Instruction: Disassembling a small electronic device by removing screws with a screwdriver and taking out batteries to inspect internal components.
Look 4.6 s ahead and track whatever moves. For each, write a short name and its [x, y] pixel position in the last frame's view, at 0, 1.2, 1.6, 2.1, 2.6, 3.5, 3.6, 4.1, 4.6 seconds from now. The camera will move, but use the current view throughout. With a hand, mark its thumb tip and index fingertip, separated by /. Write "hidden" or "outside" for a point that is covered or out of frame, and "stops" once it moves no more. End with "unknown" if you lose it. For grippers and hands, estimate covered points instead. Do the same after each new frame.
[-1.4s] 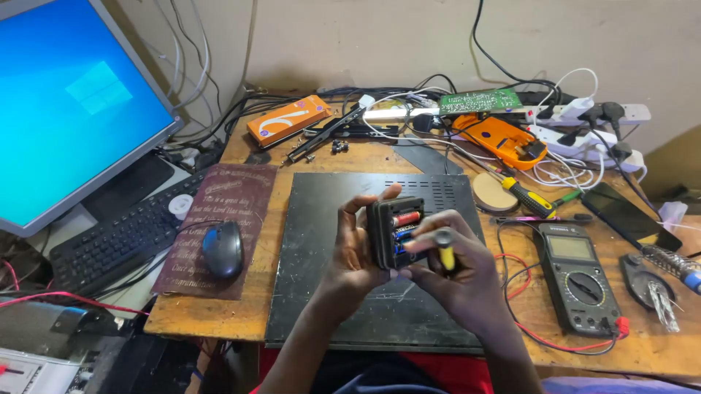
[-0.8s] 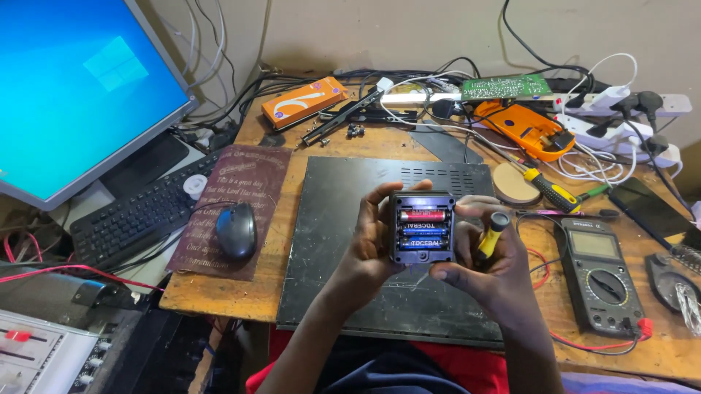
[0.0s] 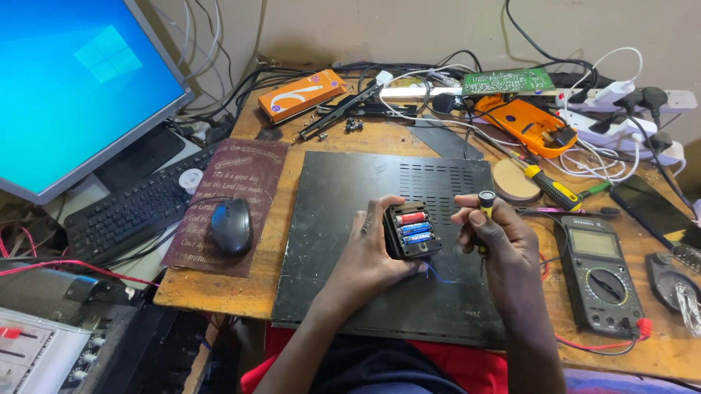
small yellow and black screwdriver: [484, 228] [427, 202] [413, 204] [408, 203] [419, 222] [448, 192] [465, 157] [481, 155] [432, 221]
red battery: [411, 218] [414, 215] [411, 216] [408, 217] hidden hidden hidden [365, 198] [365, 198]
left hand: [423, 270]/[402, 203] [419, 268]/[404, 203] [424, 268]/[403, 206] [423, 267]/[400, 209] [425, 266]/[404, 206] [417, 262]/[402, 199] [414, 263]/[400, 197] [406, 264]/[396, 194] [412, 264]/[383, 205]
right hand: [476, 213]/[458, 200] [406, 215]/[415, 205] [401, 216]/[422, 203] [401, 221]/[421, 205] [405, 232]/[409, 212] [414, 183]/[413, 177] [431, 162]/[438, 160] [452, 163]/[454, 159] [406, 228]/[423, 209]

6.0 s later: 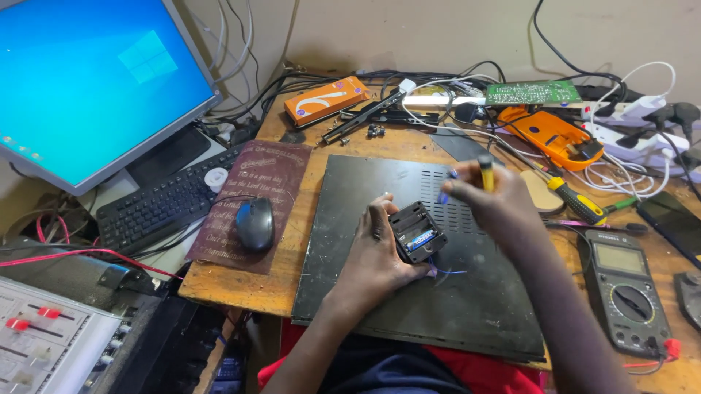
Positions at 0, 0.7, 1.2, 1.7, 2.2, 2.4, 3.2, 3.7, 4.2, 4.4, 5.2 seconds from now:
small black device with battery compartment: [416, 233] [415, 244] [416, 245] [410, 244] [406, 239] [413, 243] [415, 248] stops
small yellow and black screwdriver: [487, 181] [473, 200] [491, 218] [427, 249] [437, 260] [461, 225] [420, 184] [385, 166] [441, 154] [469, 196] [487, 220]
red battery: [386, 204] [386, 204] [386, 204] [386, 204] [386, 204] [386, 204] [385, 203] [362, 178] stops
blue battery: [446, 193] [408, 193] [408, 193] [408, 193] [408, 193] [408, 193] [401, 191] [388, 184] [373, 178] stops
blue battery: [422, 240] [419, 249] [422, 250] [426, 240] [431, 229] [433, 224] [409, 186] [395, 182] [381, 179] stops
left hand: [431, 272]/[397, 214] [422, 290]/[397, 219] [434, 284]/[394, 224] [423, 267]/[391, 231] [424, 268]/[388, 228] [435, 280]/[391, 226] [392, 219]/[393, 190] [365, 192]/[362, 150] [369, 202]/[357, 151] [401, 240]/[389, 169] [429, 284]/[413, 215]
right hand: [442, 189]/[451, 183] [472, 167]/[450, 180] [476, 213]/[468, 228] [415, 266]/[433, 242] [412, 274]/[414, 250] [441, 225]/[431, 233] [401, 192]/[409, 176] [364, 174]/[378, 161] [435, 161]/[424, 168] [461, 170]/[446, 190] [480, 211]/[466, 214]

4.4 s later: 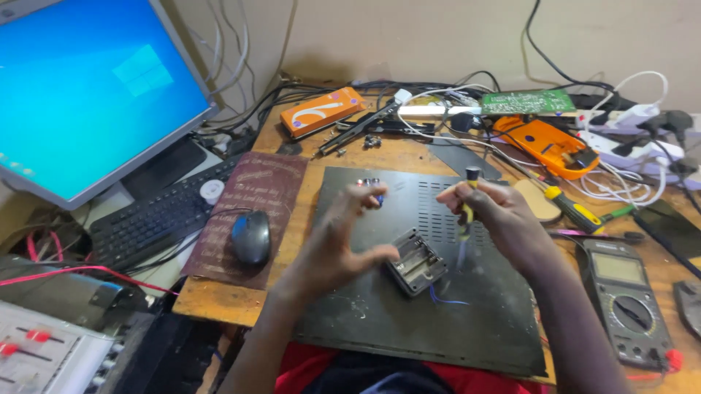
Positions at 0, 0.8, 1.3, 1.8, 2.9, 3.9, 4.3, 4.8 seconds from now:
small black device with battery compartment: [416, 263] [420, 262] [422, 260] [432, 260] [440, 262] [441, 255] stops
small yellow and black screwdriver: [468, 210] [487, 236] [469, 239] [467, 238] [462, 251] [471, 238] [467, 241] [465, 241]
left hand: [401, 256]/[387, 185] [429, 299]/[412, 229] [435, 294]/[415, 225] [460, 264]/[472, 237] [473, 267]/[471, 245] [470, 265]/[455, 243] [466, 260]/[445, 254] [474, 271]/[469, 237]
right hand: [460, 184]/[445, 204] [480, 228]/[466, 229] [451, 239]/[448, 233] [459, 250]/[449, 221] [465, 245]/[456, 222] [455, 247]/[454, 224] [461, 259]/[458, 216] [470, 253]/[453, 212]

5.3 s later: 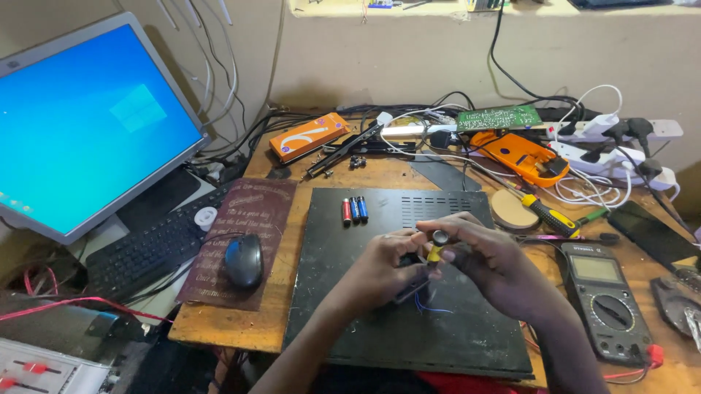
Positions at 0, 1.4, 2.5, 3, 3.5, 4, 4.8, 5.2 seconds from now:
small yellow and black screwdriver: [434, 254] [443, 244] [455, 237] [457, 241] [470, 229] [479, 224] [457, 238] [448, 249]
left hand: [440, 275]/[441, 257] [439, 284]/[435, 250] [431, 296]/[423, 242] [433, 294]/[420, 238] [433, 294]/[419, 238] [431, 273]/[422, 264] [426, 285]/[436, 258] [426, 281]/[440, 261]
right hand: [442, 254]/[419, 227] [445, 256]/[427, 225] [456, 246]/[455, 207] [452, 252]/[458, 216] [471, 232]/[483, 196] [488, 221]/[499, 189] [458, 249]/[458, 210] [433, 266]/[458, 241]

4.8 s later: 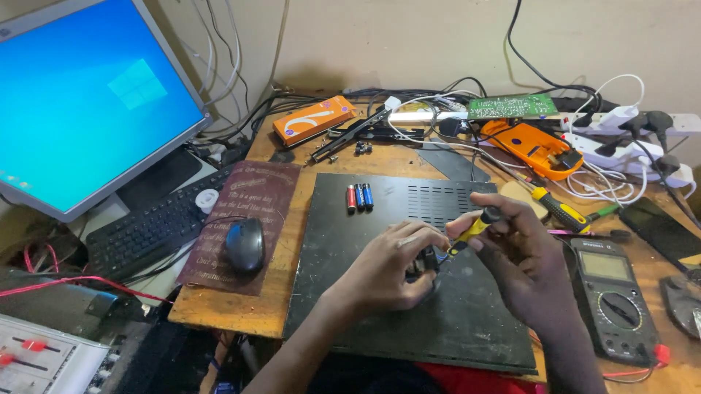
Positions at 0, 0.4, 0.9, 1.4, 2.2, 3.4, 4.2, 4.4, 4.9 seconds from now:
small yellow and black screwdriver: [471, 232] [460, 242] [457, 245] [452, 243] [457, 253] [474, 234] [468, 232] [460, 234] [458, 245]
left hand: [435, 279]/[447, 251] [435, 274]/[450, 254] [449, 268]/[458, 239] [450, 269]/[454, 267] [456, 269]/[447, 258] [449, 265]/[444, 204] [433, 283]/[431, 226] [433, 281]/[433, 231] [456, 274]/[457, 241]
right hand: [471, 243]/[474, 202] [444, 259]/[470, 235] [455, 257]/[441, 229] [457, 251]/[445, 214] [442, 267]/[443, 227] [475, 243]/[469, 200] [470, 238]/[466, 198] [458, 245]/[452, 209] [466, 249]/[447, 228]

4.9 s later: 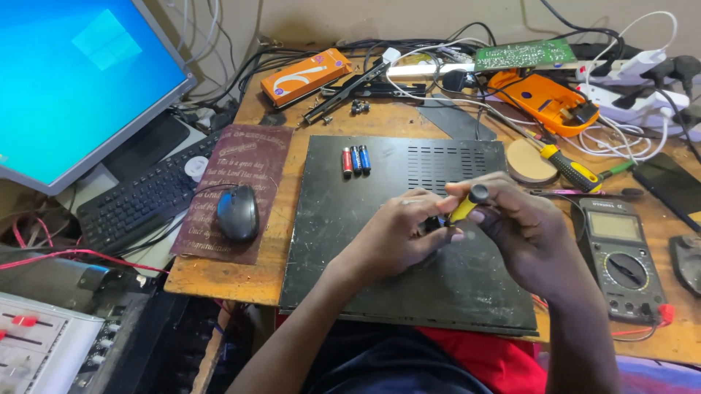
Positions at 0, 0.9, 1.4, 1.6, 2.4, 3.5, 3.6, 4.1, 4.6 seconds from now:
small black device with battery compartment: [433, 227] [435, 223] [424, 224] [423, 214] [428, 211] [422, 213] [422, 214] [438, 221] [433, 224]
small yellow and black screwdriver: [463, 209] [462, 215] [486, 194] [511, 185] [488, 190] [484, 187] [482, 187] [477, 188] [474, 189]
left hand: [460, 240]/[461, 204] [470, 238]/[449, 221] [432, 252]/[431, 194] [431, 230]/[437, 192] [418, 184]/[430, 175] [437, 239]/[422, 192] [440, 240]/[419, 192] [462, 227]/[468, 202] [473, 225]/[448, 210]
right hand: [472, 213]/[451, 190] [452, 236]/[439, 198] [489, 202]/[494, 152] [514, 186]/[533, 137] [484, 188]/[505, 150] [475, 188]/[515, 159] [470, 189]/[507, 161] [460, 198]/[492, 181] [472, 202]/[466, 175]

